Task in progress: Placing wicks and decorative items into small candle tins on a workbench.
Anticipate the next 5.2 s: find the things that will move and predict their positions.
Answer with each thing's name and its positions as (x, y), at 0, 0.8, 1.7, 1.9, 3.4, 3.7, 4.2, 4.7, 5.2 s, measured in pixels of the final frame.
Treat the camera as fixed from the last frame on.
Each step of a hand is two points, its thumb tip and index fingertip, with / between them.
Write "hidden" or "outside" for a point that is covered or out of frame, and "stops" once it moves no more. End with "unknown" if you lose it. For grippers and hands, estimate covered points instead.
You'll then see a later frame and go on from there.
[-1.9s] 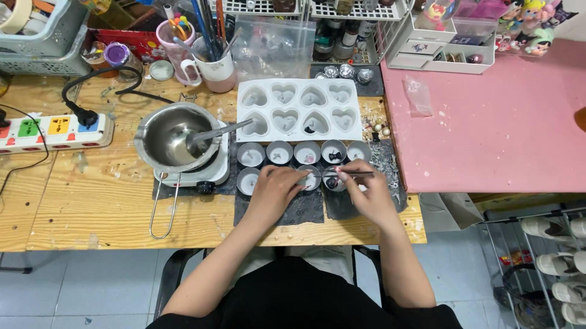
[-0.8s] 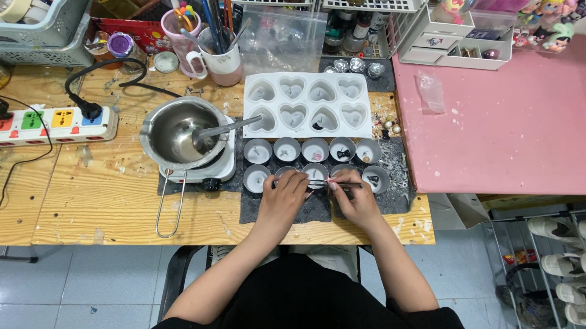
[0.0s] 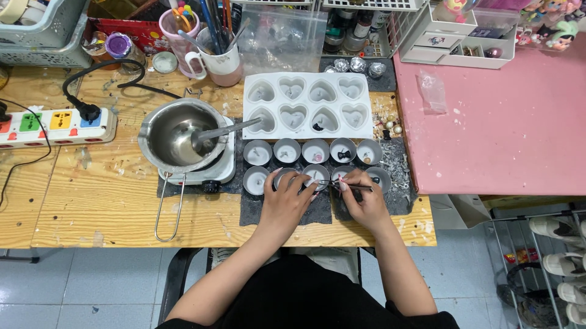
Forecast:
metal tweezers: (348, 186) (379, 184) (448, 137) (447, 137) (446, 139) (383, 161) (327, 177) (341, 176) (425, 170)
left hand: (312, 199)/(313, 184) (318, 198)/(315, 182) (390, 118)/(391, 111) (389, 116)/(392, 106) (344, 143)/(335, 138) (280, 188)/(281, 177) (287, 201)/(285, 181) (290, 201)/(290, 186) (302, 200)/(301, 179)
right hand: (342, 186)/(345, 183) (363, 179)/(369, 177) (452, 133)/(452, 135) (449, 132)/(450, 132) (449, 134)/(448, 135) (374, 156)/(377, 149) (323, 178)/(323, 176) (333, 177)/(335, 172) (414, 160)/(415, 158)

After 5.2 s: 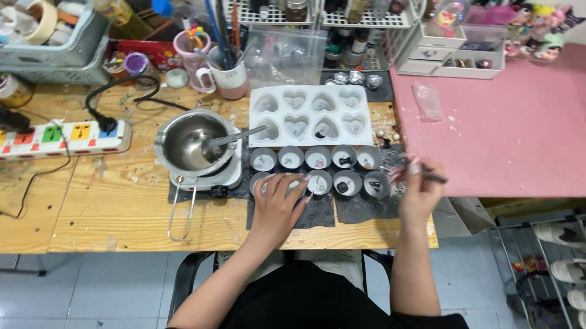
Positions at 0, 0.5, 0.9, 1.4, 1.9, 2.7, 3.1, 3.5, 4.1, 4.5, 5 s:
metal tweezers: (425, 173) (447, 137) (446, 137) (447, 136) (445, 138) (419, 142) (290, 183) (283, 181) (281, 184) (296, 182) (439, 128)
black bow charm: (385, 143) hidden hidden hidden hidden (262, 190) (262, 189) stops
left hand: (307, 202)/(306, 181) (395, 143)/(392, 133) (389, 141)/(384, 133) (386, 139)/(386, 132) (356, 166)/(361, 160) (254, 196)/(253, 187) (256, 208)/(246, 190) (257, 209)/(248, 192) (258, 209)/(249, 192) (260, 207)/(252, 191) (325, 192)/(327, 175)
right hand: (414, 163)/(415, 162) (453, 131)/(452, 134) (453, 131)/(452, 135) (454, 130)/(452, 135) (452, 133)/(452, 138) (412, 133)/(414, 137) (288, 187)/(287, 175) (279, 185)/(278, 173) (274, 190)/(272, 180) (294, 184)/(296, 174) (445, 119)/(455, 118)

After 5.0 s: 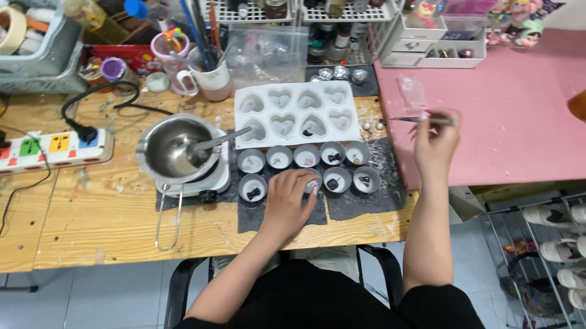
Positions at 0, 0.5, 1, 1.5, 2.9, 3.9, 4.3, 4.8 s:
metal tweezers: (423, 120) (396, 122) (398, 127) (380, 177) (381, 159) stops
left hand: (313, 193)/(314, 176) (333, 183)/(334, 170) (335, 178)/(336, 161) (338, 172)/(338, 164) (327, 235)/(324, 231) (297, 216)/(294, 218) stops
right hand: (427, 111)/(438, 110) (385, 124)/(395, 115) (392, 125)/(405, 113) (370, 173)/(389, 165) (330, 228)/(335, 226) (317, 160)/(308, 154) (314, 158)/(307, 154) (307, 159)/(308, 154)

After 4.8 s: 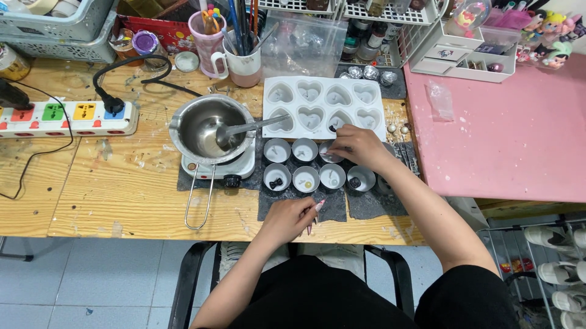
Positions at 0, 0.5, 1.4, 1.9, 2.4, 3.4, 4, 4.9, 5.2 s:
right hand: (333, 155)/(334, 150) (332, 151)/(335, 146) (346, 140)/(356, 148) (404, 117)/(405, 126) (418, 135)/(421, 127) (399, 108)/(401, 102) (396, 103)/(399, 100) (403, 193)/(405, 182) (396, 188)/(396, 181)

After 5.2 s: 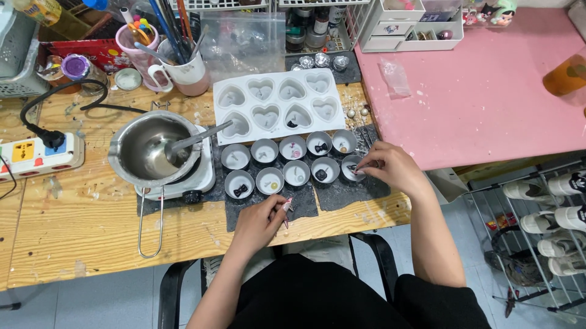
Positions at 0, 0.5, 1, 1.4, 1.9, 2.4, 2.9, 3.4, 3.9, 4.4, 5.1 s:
left hand: (287, 207)/(284, 204) (286, 208)/(284, 204) (287, 210)/(286, 206) (327, 210)/(331, 197) (339, 201)/(340, 179) (314, 165)/(299, 137) (311, 169)/(296, 138) (308, 163)/(290, 135) (309, 163)/(289, 132) (299, 148)/(276, 122) (300, 138)/(276, 116)
right hand: (361, 173)/(360, 166) (363, 172)/(361, 166) (368, 158)/(367, 152) (353, 149)/(352, 139) (350, 145)/(352, 139) (337, 129)/(333, 114) (335, 126)/(330, 112) (332, 104)/(321, 89) (331, 103)/(320, 89) (329, 103)/(322, 87) (338, 111)/(332, 82)

